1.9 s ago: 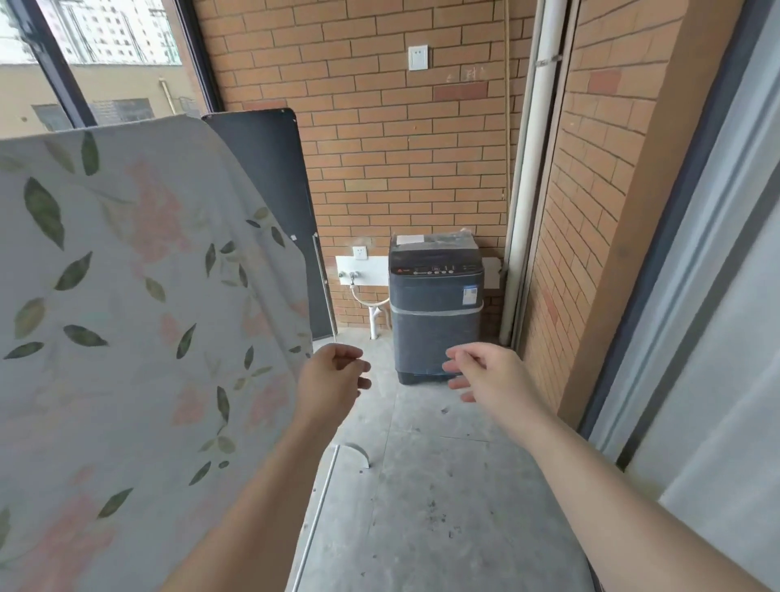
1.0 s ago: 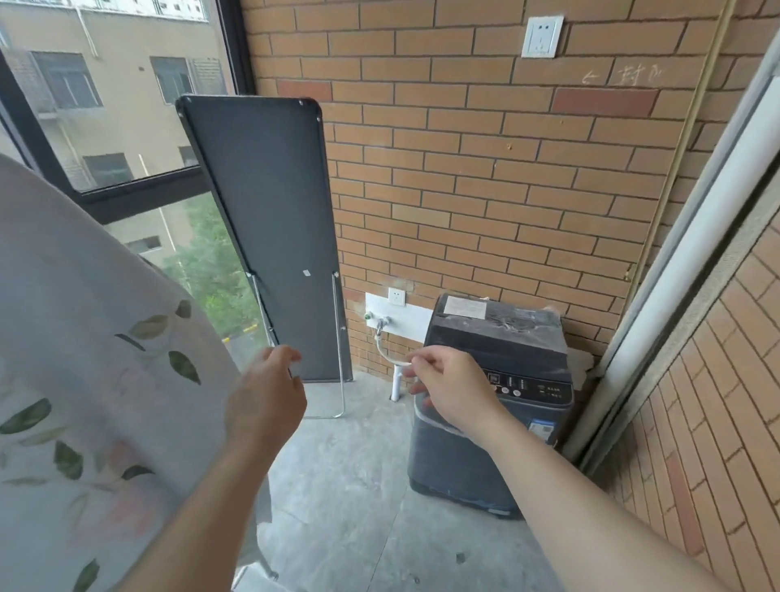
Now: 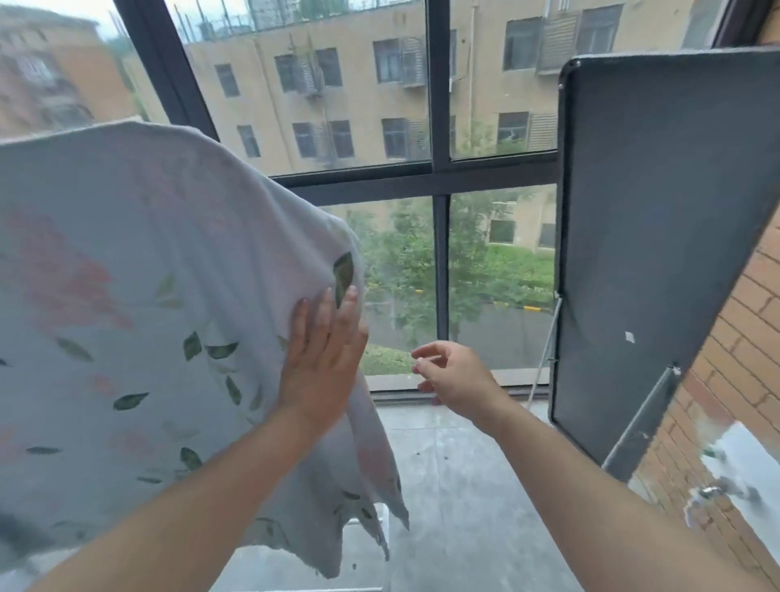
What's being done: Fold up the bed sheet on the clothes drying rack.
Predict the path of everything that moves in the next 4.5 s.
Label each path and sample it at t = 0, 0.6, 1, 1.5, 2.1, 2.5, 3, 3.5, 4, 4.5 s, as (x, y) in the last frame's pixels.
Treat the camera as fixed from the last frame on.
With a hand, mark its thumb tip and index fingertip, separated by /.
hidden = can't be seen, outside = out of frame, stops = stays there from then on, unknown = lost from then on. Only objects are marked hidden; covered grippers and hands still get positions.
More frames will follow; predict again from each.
floral bed sheet: (183, 317) (123, 325) (113, 336) (171, 347) (196, 353) (201, 347) (166, 345) (150, 354) (128, 352) (93, 365)
left hand: (326, 355)/(348, 326) (322, 302)/(329, 286) (310, 299)/(319, 268) (302, 271)/(288, 201) (262, 163)/(265, 172) (257, 167)/(259, 185) (194, 124)/(191, 140) (131, 142)/(155, 149) (20, 105)/(48, 121) outside
right hand: (420, 361)/(413, 360) (334, 279)/(327, 259) (335, 251)/(318, 242) (327, 212)/(325, 192) (294, 159)/(283, 148) (281, 161)/(272, 157) (218, 124)/(183, 124) (176, 139)/(165, 130) (79, 98)/(82, 110) outside

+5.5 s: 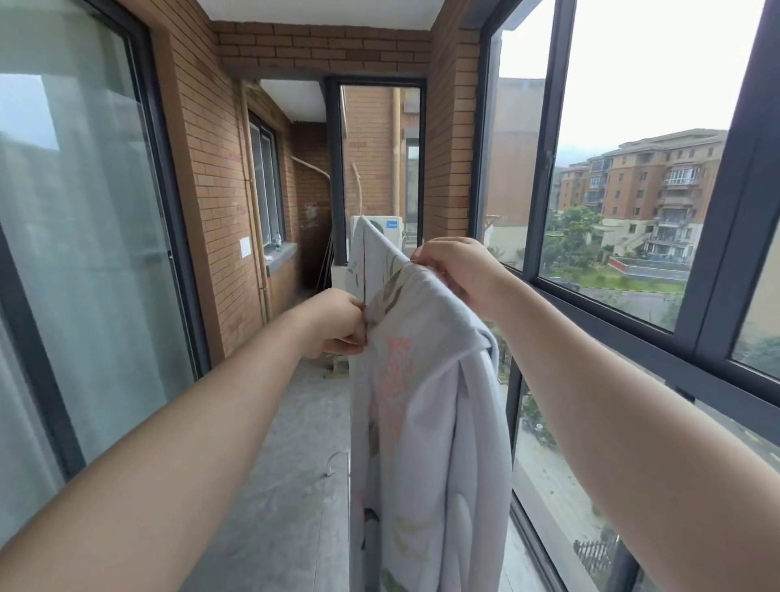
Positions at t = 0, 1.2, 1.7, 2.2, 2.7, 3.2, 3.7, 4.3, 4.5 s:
floral bed sheet: (414, 403) (425, 414) (418, 490) (415, 569) (437, 581) (459, 572) (445, 571) (455, 542) (454, 543)
left hand: (349, 340)/(373, 333) (403, 271)/(401, 287) (448, 416)/(413, 417) (404, 417)/(369, 457) (445, 390)/(429, 322) (392, 345)/(414, 275) (402, 381)/(419, 327) (411, 329)/(411, 310) (395, 355)/(426, 263)
right hand: (414, 264)/(414, 263) (419, 261)/(416, 262) (499, 385)/(499, 363) (527, 416)/(547, 442) (500, 384)/(515, 359) (519, 339)/(494, 329) (528, 360)/(536, 367) (524, 356)/(513, 349) (531, 357)/(521, 362)

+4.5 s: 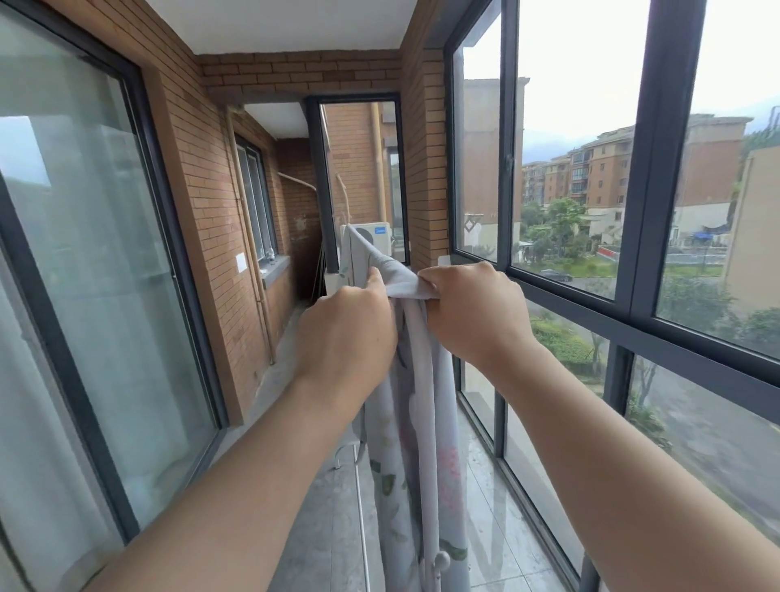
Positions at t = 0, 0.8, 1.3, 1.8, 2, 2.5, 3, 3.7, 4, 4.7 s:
floral bed sheet: (402, 403) (403, 388) (409, 372) (397, 379) (396, 386) (403, 423) (402, 439) (422, 468) (428, 503) (455, 553)
left hand: (360, 300)/(376, 248) (396, 305)/(402, 301) (387, 313)/(400, 292) (374, 340)/(378, 353) (370, 357)/(372, 374) (366, 417)/(369, 434) (364, 520)/(359, 543) outside outside outside
right hand: (441, 298)/(436, 302) (430, 293)/(413, 288) (434, 300)/(426, 294) (433, 347)/(451, 374) (434, 366)/(445, 394) (446, 400)/(454, 428) (464, 496)/(468, 522) outside outside outside

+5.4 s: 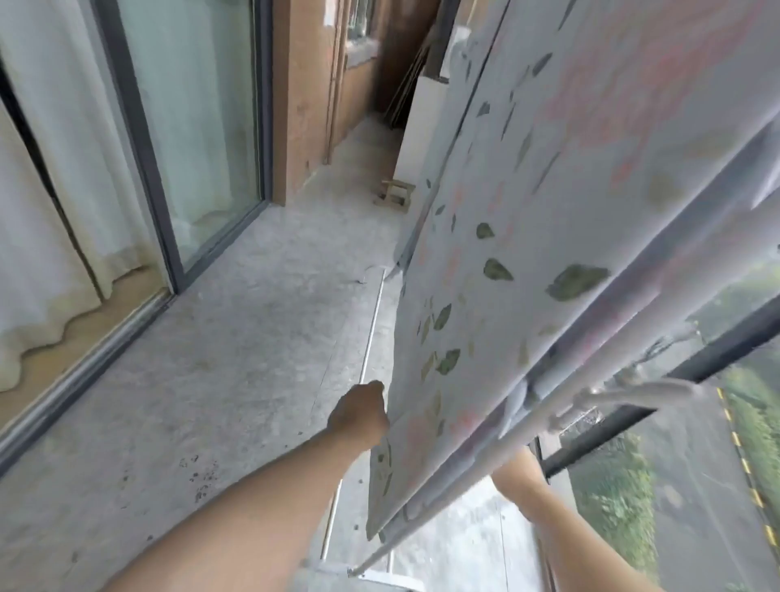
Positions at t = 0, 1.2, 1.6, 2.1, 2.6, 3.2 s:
floral bed sheet: (548, 232) (624, 152) (619, 179) (627, 178) (595, 177) (588, 113)
left hand: (370, 413)/(377, 396) outside outside unknown

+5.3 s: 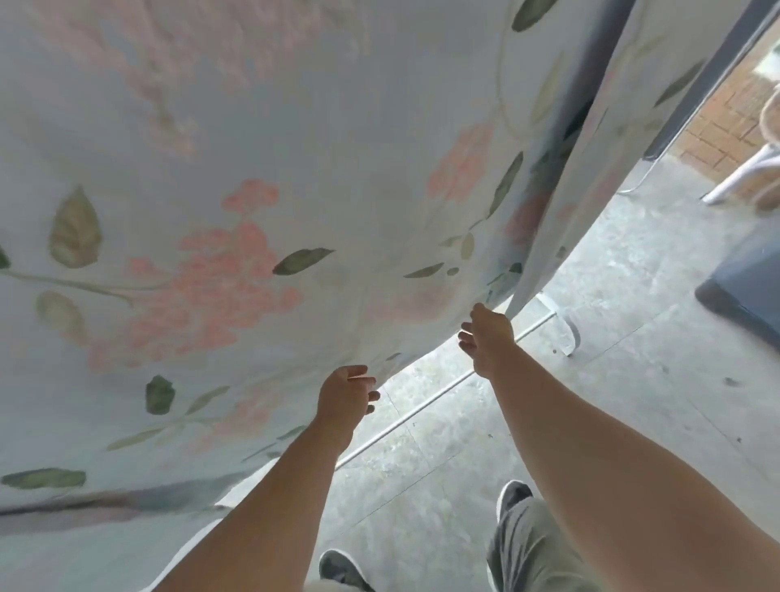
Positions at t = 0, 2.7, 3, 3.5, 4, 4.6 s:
floral bed sheet: (292, 220) (264, 328) (250, 331) (230, 350) (205, 377) (192, 384)
left hand: (367, 384)/(367, 370) (248, 428)/(236, 429) (242, 422)/(230, 414) (238, 426)/(235, 416) (202, 472)/(195, 475) (155, 504)/(156, 506)
right hand: (471, 309)/(464, 316) (373, 324)/(367, 326) (344, 347)/(328, 355) (330, 370)/(322, 380) (301, 389)/(294, 383) (285, 395)/(285, 392)

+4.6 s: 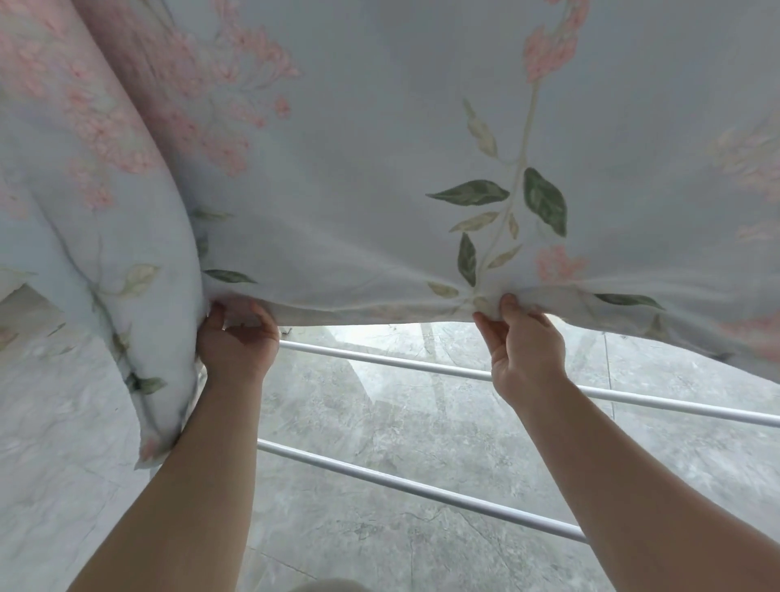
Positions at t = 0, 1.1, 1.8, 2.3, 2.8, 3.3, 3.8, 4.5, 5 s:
floral bed sheet: (390, 165) (303, 185) (231, 194) (200, 180) (155, 217) (181, 205) (164, 218) (177, 207) (179, 212)
left hand: (230, 299)/(227, 299) (193, 333)/(194, 332) (134, 397)/(127, 370) (175, 344)/(180, 340) (180, 347)/(180, 333) (167, 299)/(188, 296) (134, 322)/(145, 318) (154, 334)/(147, 322) (136, 330)/(135, 327)
right hand: (496, 297)/(498, 294) (446, 299)/(440, 303) (281, 296)/(318, 277) (57, 318)/(23, 304) (178, 313)/(162, 317) (76, 296)/(91, 285) (110, 292)/(119, 295) (128, 294)/(140, 294) (135, 297)/(146, 293)

